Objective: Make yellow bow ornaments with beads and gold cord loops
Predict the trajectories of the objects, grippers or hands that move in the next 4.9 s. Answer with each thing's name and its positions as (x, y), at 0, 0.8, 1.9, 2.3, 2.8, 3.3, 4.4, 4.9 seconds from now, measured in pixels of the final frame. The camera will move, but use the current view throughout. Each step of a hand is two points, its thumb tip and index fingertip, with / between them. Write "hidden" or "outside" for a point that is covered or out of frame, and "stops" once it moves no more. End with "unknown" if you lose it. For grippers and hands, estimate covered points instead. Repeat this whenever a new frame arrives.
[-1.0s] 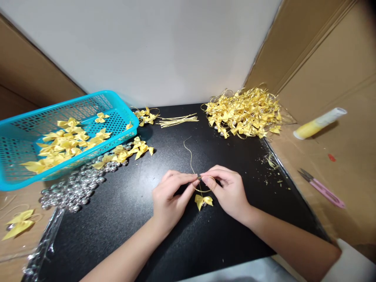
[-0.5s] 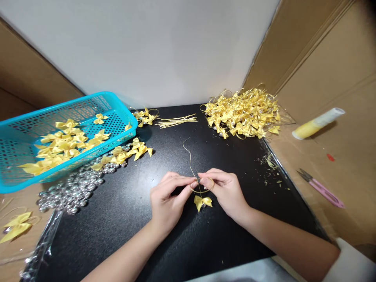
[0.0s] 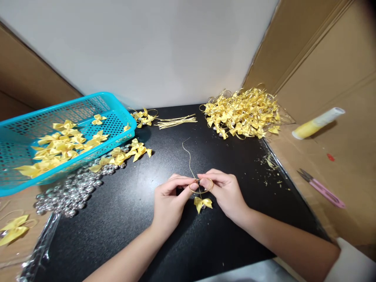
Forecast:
yellow ribbon bow with silver bead and gold cord loop: (203, 204) (202, 204) (202, 193) (194, 181) (196, 181) stops
left hand: (196, 186)/(196, 184) (195, 184)/(196, 186) (199, 198)/(195, 199) (196, 186)/(193, 184) (201, 188)/(195, 185) (201, 186)/(195, 185) (201, 187)/(198, 187) (197, 189)/(195, 194)
right hand: (200, 181)/(196, 178) (199, 184)/(196, 181) (206, 178)/(206, 185) (206, 183)/(203, 186) (202, 181)/(200, 185) (202, 182)/(201, 186) (203, 182)/(202, 186) (199, 186)/(195, 180)

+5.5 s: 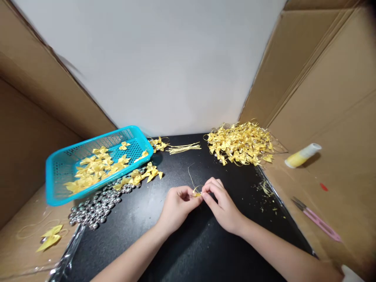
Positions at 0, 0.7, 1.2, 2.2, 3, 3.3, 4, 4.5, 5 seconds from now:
yellow ribbon bow with silver bead and gold cord loop: (197, 193) (188, 153) (185, 135) (189, 133) (192, 138) (195, 145) (197, 150) (203, 152) (213, 167)
left hand: (205, 198)/(197, 203) (191, 155)/(185, 159) (187, 136)/(182, 141) (187, 135)/(182, 141) (190, 141)/(183, 145) (192, 147)/(193, 148) (197, 150)/(188, 152) (202, 151)/(194, 156) (213, 173)/(205, 173)
right hand: (203, 192)/(203, 200) (212, 178)/(213, 190) (222, 145)/(217, 155) (212, 121)/(209, 119) (203, 127)/(195, 130) (199, 133)/(194, 137) (229, 124)/(226, 128) (258, 116)/(260, 131) (291, 110)/(290, 130)

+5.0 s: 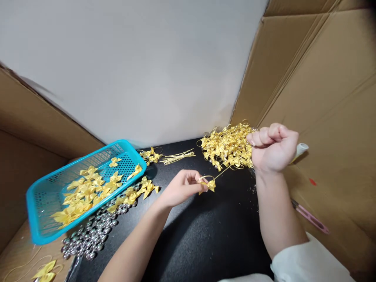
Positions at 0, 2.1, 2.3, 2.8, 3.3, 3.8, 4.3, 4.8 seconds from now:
yellow ribbon bow with silver bead and gold cord loop: (209, 185) (188, 162) (202, 177) (188, 159) (182, 159) stops
left hand: (209, 189)/(201, 189) (185, 166)/(180, 167) (200, 180)/(194, 180) (186, 163)/(183, 163) (181, 163)/(178, 162) (183, 163)/(178, 168) stops
right hand: (279, 125)/(280, 143) (193, 160)/(189, 161) (189, 159)/(190, 165) (212, 138)/(211, 135) (194, 159)/(195, 162) (196, 159)/(195, 161) (195, 160)/(195, 163) (214, 152)/(212, 169)

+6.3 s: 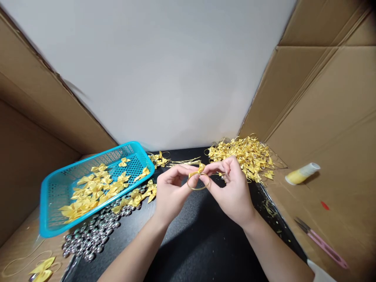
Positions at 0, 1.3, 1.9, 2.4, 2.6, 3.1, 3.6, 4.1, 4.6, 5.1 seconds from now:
left hand: (200, 176)/(196, 178) (203, 178)/(195, 183) (195, 171)/(188, 174) (197, 173)/(187, 171) (198, 174)/(185, 171) (198, 175)/(187, 171) (199, 176)/(188, 172) (198, 175)/(188, 172) (201, 179)/(191, 174) (200, 177)/(192, 175)
right hand: (203, 176)/(223, 175) (205, 176)/(225, 172) (205, 173)/(205, 182) stops

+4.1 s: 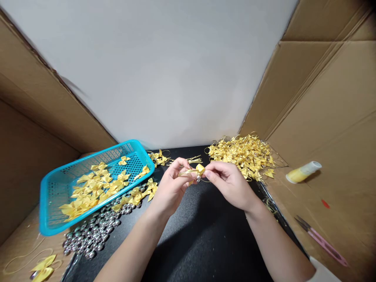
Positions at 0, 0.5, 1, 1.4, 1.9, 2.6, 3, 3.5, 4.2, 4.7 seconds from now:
left hand: (199, 174)/(188, 170) (201, 177)/(191, 173) (201, 176)/(192, 173) (200, 177)/(192, 174) (202, 180)/(195, 176) (200, 177)/(192, 172) (198, 174)/(191, 168) (198, 174)/(189, 170) (198, 173)/(188, 169) (203, 176)/(195, 170)
right hand: (204, 173)/(202, 181) (204, 171)/(204, 180) (206, 172)/(205, 181) (202, 171)/(201, 178) (206, 171)/(204, 178) (207, 170)/(203, 177) (206, 170)/(203, 178) (207, 170)/(205, 178) (219, 164)/(222, 176) (267, 139)/(273, 155)

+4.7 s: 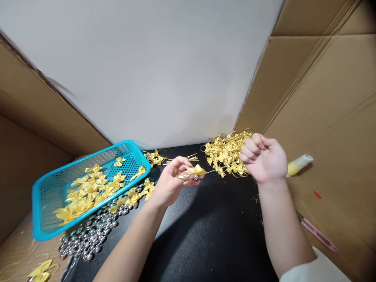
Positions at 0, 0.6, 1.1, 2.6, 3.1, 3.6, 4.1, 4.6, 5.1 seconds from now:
yellow ribbon bow with silver bead and gold cord loop: (197, 171) (215, 225) (209, 220) (207, 206) stops
left hand: (197, 173)/(189, 168) (220, 228)/(215, 224) (209, 220)/(203, 211) (208, 210)/(207, 209) (209, 212)/(207, 209) (205, 208)/(201, 204) stops
right hand: (259, 134)/(265, 150) (211, 148)/(216, 155) (215, 146)/(219, 154) (210, 210)/(225, 214) (211, 210)/(224, 212) (216, 206)/(223, 213) (215, 211)/(204, 211) (216, 211)/(207, 208) (214, 208)/(216, 211)

